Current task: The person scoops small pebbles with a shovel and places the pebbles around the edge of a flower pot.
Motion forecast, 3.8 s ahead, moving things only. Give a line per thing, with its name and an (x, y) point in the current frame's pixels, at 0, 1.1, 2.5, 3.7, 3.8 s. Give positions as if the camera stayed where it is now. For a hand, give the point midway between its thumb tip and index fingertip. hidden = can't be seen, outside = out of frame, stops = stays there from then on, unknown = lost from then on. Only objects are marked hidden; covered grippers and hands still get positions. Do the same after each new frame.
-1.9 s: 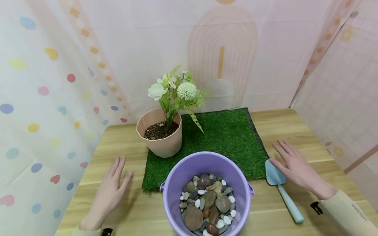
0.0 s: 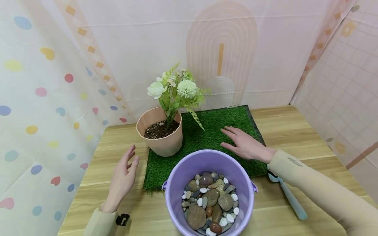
left hand: (129, 150) (123, 131) (129, 123) stops
right hand: (213, 136) (187, 123) (169, 116) stops

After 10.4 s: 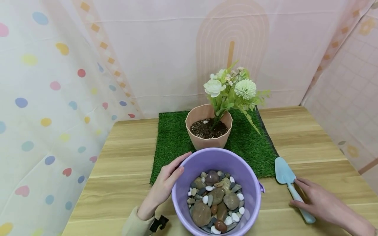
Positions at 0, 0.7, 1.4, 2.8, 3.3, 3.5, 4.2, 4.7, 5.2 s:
light blue shovel: (291, 186) (292, 186) (298, 179) (261, 161) (240, 171) (234, 177) (226, 185) (221, 188) (214, 189)
right hand: (281, 188) (286, 194) (294, 184) (258, 164) (236, 173) (231, 177) (227, 184) (227, 181) (218, 186)

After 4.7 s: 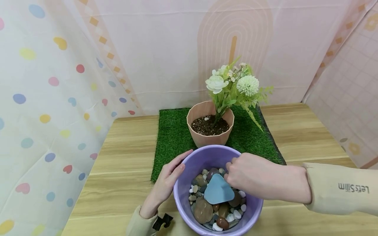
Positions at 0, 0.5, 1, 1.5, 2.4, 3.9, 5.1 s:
light blue shovel: (223, 186) (216, 187) (221, 194) (218, 195) (217, 191) (234, 160) (229, 125)
large round brown pebble: (203, 210) (203, 210) (203, 211) (201, 209) (196, 204) (208, 163) (207, 123)
right hand: (229, 179) (220, 183) (218, 187) (216, 194) (213, 191) (231, 159) (225, 126)

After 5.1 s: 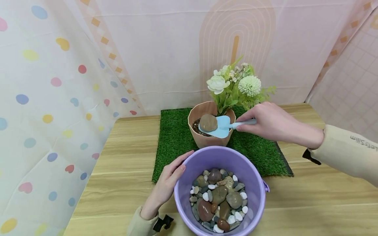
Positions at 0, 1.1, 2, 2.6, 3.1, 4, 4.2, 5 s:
light blue shovel: (230, 126) (219, 118) (213, 122) (211, 121) (210, 125) (218, 125) (220, 125) (233, 137)
large round brown pebble: (208, 123) (205, 114) (203, 119) (202, 119) (204, 120) (209, 119) stops
right hand: (226, 127) (213, 121) (210, 127) (208, 124) (207, 125) (217, 126) (218, 128) (226, 140)

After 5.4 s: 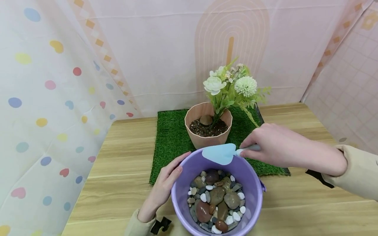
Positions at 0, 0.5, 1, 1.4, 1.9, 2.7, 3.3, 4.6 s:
light blue shovel: (235, 153) (237, 164) (234, 169) (229, 173) (227, 178) (225, 179) (224, 178) (218, 184)
dark purplish pebble: (212, 176) (212, 176) (212, 176) (212, 176) (212, 176) (212, 176) (205, 177) (195, 186)
right hand: (228, 155) (231, 169) (233, 173) (236, 174) (233, 176) (229, 175) (225, 175) (216, 186)

